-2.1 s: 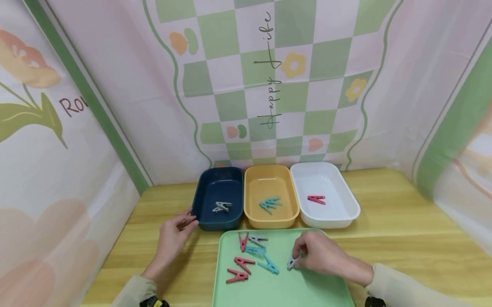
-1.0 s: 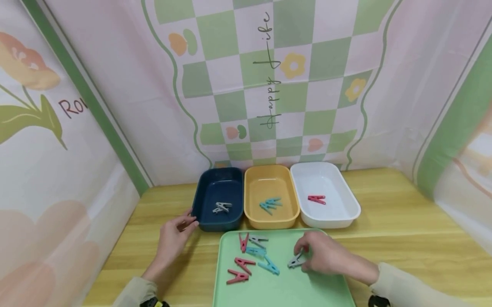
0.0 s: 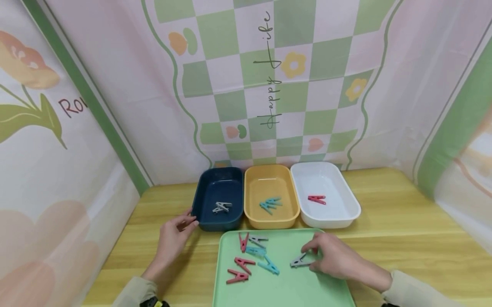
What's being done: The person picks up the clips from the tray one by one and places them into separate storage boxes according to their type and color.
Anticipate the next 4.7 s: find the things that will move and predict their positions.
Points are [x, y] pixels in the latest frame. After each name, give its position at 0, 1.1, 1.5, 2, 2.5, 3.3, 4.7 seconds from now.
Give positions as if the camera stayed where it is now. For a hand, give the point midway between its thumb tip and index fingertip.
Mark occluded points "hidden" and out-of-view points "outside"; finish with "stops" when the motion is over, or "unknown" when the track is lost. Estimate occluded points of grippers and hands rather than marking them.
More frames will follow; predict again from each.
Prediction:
gray clothespin: [299, 262] [298, 256] [297, 252] [296, 240] [295, 224] [287, 203] [251, 190]
right hand: [316, 261] [313, 254] [313, 250] [314, 237] [312, 223] [304, 202] [267, 188]

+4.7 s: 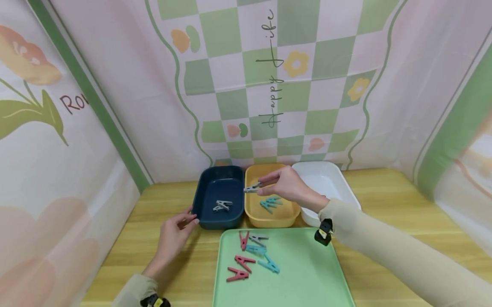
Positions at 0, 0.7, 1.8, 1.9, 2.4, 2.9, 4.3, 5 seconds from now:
gray clothespin: [252, 188] [234, 186] [213, 187] [212, 189] [211, 197] [211, 205] [220, 219] [220, 219]
right hand: [268, 187] [250, 185] [228, 186] [227, 187] [224, 194] [222, 197] [273, 246] [283, 257]

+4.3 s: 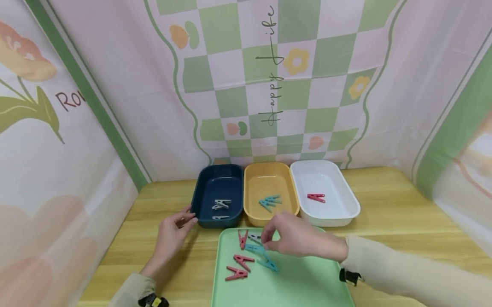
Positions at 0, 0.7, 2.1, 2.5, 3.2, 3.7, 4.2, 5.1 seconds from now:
turquoise clothespin: [268, 263] [268, 263] [277, 270] [278, 269] [280, 268] [283, 264] [285, 263] [288, 262]
right hand: [273, 246] [282, 257] [290, 270] [295, 273] [291, 267] [297, 263] [302, 262] [307, 264]

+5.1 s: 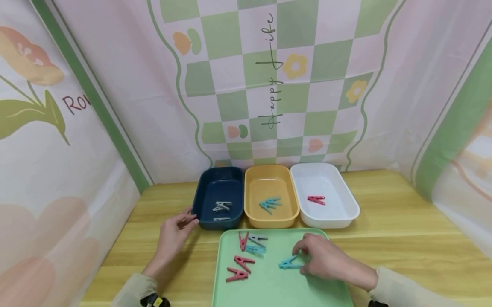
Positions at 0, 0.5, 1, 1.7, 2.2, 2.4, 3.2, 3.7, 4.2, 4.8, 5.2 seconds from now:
turquoise clothespin: [288, 263] [288, 264] [288, 261] [287, 258] [287, 245] [285, 237] [276, 202] [272, 188] [267, 182] [262, 183] [262, 185]
right hand: [307, 264] [306, 264] [306, 261] [305, 258] [305, 245] [305, 238] [295, 203] [289, 188] [282, 182] [278, 184] [278, 185]

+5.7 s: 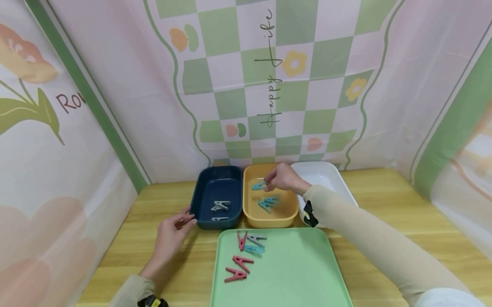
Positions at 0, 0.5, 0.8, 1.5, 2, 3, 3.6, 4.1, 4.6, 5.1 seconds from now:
red clothespin: [241, 262] [241, 262] [241, 262] [241, 262] [241, 262] [241, 262] [241, 262] [241, 262] [240, 262] [256, 270]
right hand: [274, 185] [277, 183] [277, 188] [289, 226] [290, 243] [273, 256] [264, 258] [260, 260] [260, 261] [273, 265]

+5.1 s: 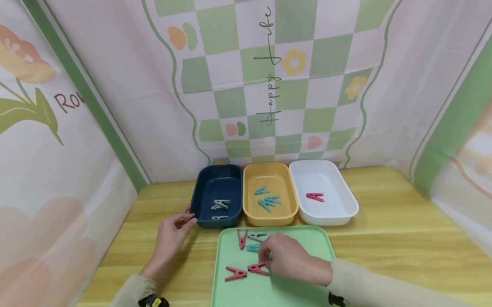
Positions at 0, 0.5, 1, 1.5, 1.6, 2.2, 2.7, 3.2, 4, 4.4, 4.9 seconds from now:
red clothespin: [257, 269] [258, 270] [274, 267] [281, 266] [282, 266] [282, 265] [287, 264] [288, 262] [290, 245] [294, 227] [301, 206]
right hand: [273, 264] [274, 273] [290, 270] [298, 267] [299, 266] [301, 266] [305, 264] [304, 260] [308, 244] [313, 227] [320, 205]

